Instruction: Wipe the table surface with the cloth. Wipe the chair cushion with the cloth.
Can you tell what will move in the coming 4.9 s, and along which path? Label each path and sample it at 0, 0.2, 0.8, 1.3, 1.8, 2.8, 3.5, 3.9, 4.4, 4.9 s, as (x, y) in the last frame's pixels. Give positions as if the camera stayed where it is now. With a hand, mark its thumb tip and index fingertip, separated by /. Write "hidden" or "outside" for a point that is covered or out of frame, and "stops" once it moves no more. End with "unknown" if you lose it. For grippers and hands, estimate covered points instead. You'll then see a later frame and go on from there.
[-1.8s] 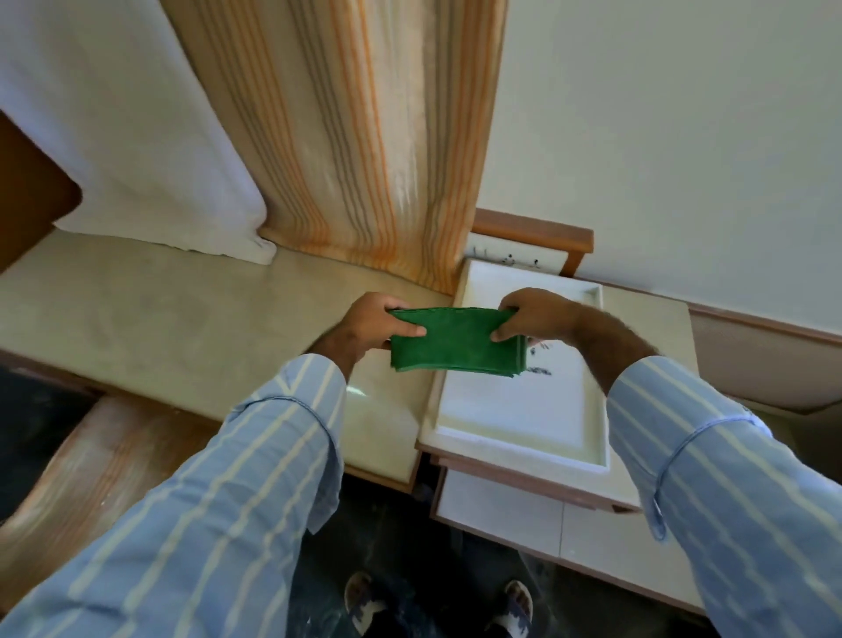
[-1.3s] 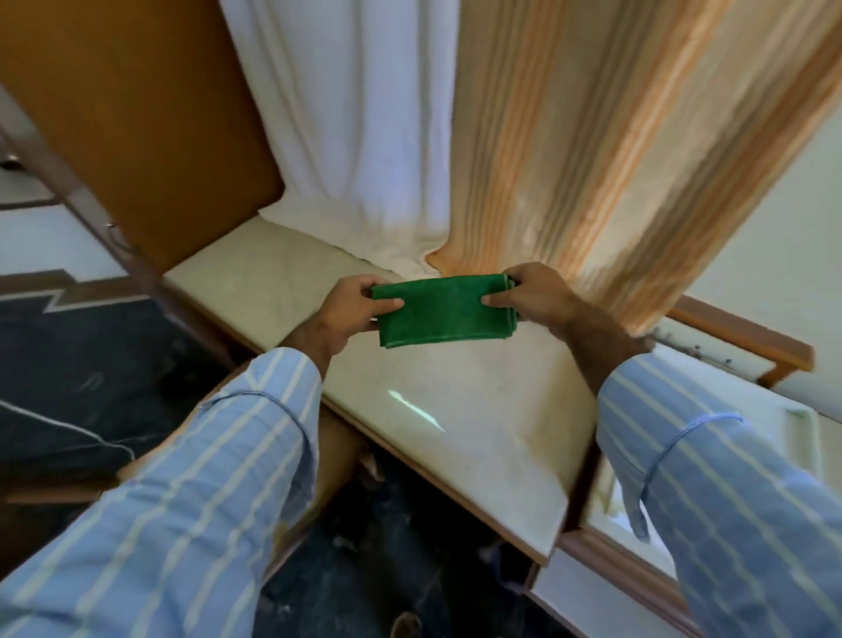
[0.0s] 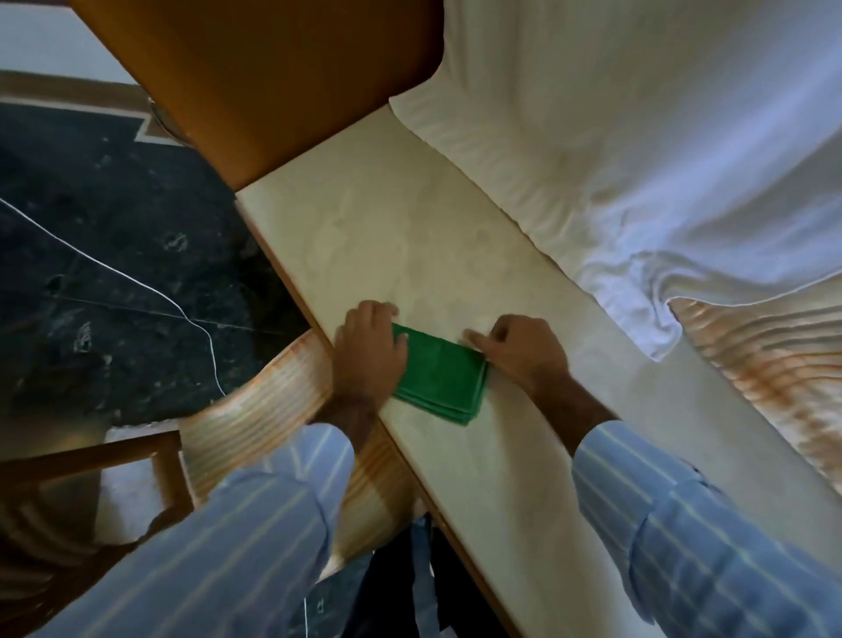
folded green cloth: (432, 372) (419, 366) (472, 280) (410, 248) (358, 251) (468, 299) (447, 318) (287, 359) (252, 419) (269, 412)
left hand: (404, 338)/(392, 316) (459, 375)/(411, 335) (502, 300)/(476, 258) (447, 255)/(411, 224) (394, 252)/(355, 226) (508, 317)/(476, 274) (419, 303)/(405, 292) (253, 363)/(240, 351) (220, 427)/(216, 424) (281, 424)/(260, 394)
right hand: (468, 336)/(496, 355) (521, 324)/(540, 301) (562, 326)/(559, 289) (564, 324)/(562, 289) (552, 317)/(560, 287) (553, 316)/(558, 290) (482, 316)/(496, 317) (318, 344)/(334, 327) (279, 405)/(290, 391) (312, 379)/(319, 361)

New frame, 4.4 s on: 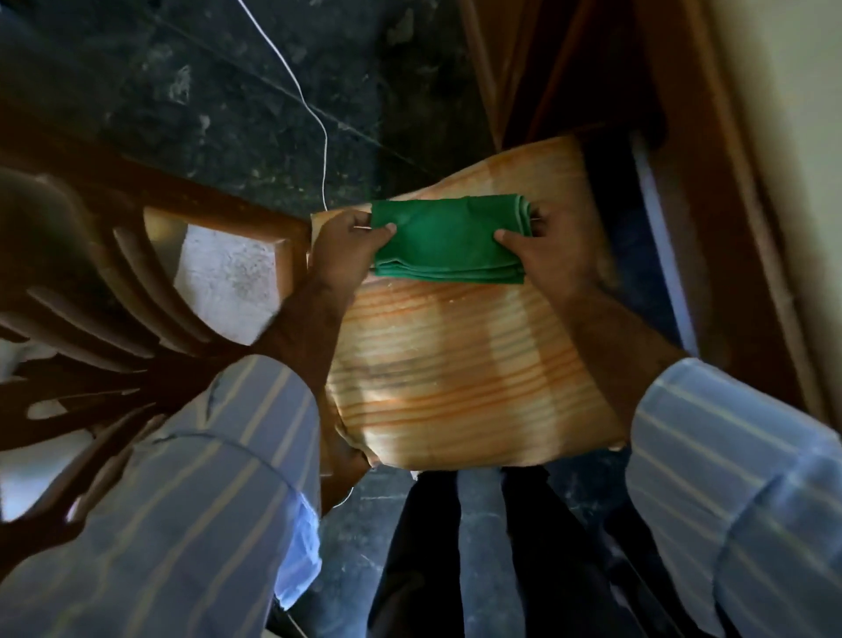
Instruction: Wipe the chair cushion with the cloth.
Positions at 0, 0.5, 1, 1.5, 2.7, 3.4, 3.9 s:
folded green cloth: (450, 238) (453, 241) (454, 236) (469, 426) (476, 348) (535, 410) (505, 194)
left hand: (394, 232)/(388, 226) (455, 265)/(440, 212) (441, 251)/(457, 221) (448, 449)/(472, 416) (436, 358)/(458, 331) (532, 438)/(550, 422) (495, 216)/(500, 192)
right hand: (496, 232)/(508, 219) (522, 217)/(535, 195) (529, 218)/(527, 185) (528, 219)/(528, 186) (566, 229)/(571, 201) (559, 240)/(568, 205) (563, 241)/(589, 205)

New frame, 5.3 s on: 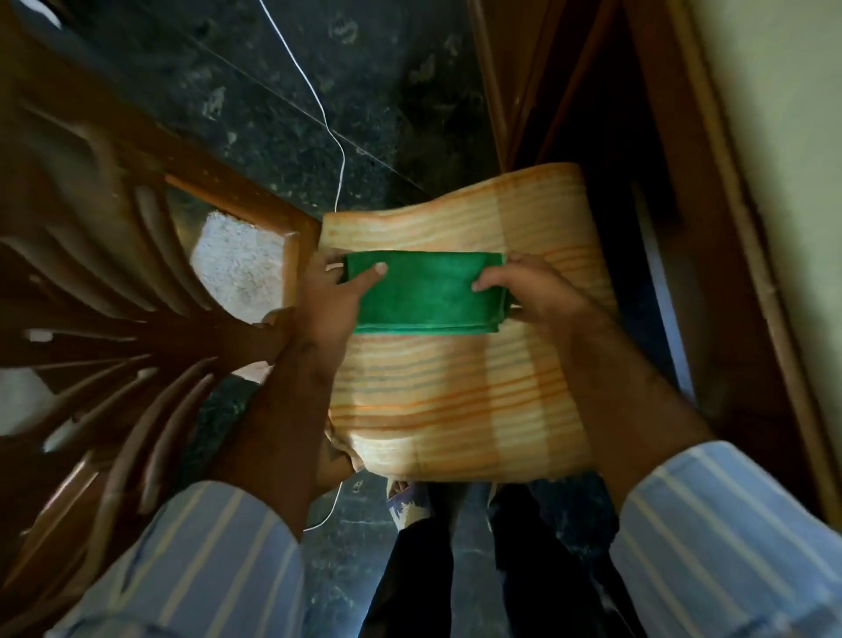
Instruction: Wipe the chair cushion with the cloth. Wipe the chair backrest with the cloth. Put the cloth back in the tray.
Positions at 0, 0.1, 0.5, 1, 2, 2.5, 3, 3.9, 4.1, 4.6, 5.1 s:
folded green cloth: (426, 291) (408, 271) (191, 175) outside hidden hidden (88, 63) outside outside (618, 404) hidden
left hand: (385, 268)/(356, 259) (352, 244)/(331, 243) outside outside outside unknown
right hand: (473, 289)/(474, 278) (459, 265)/(457, 249) (314, 200)/(314, 174) outside/(2, 167) unknown

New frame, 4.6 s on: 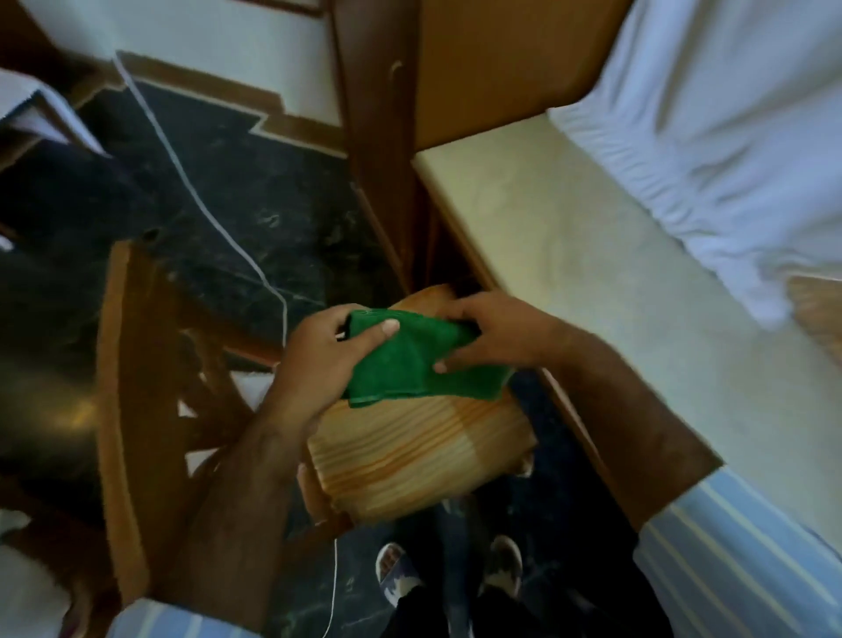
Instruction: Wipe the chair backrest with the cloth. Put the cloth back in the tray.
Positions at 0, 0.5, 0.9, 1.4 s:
folded green cloth: (421, 355) outside outside outside
left hand: (393, 323)/(387, 323) outside/(811, 372) outside outside
right hand: (434, 368)/(431, 341) outside outside outside

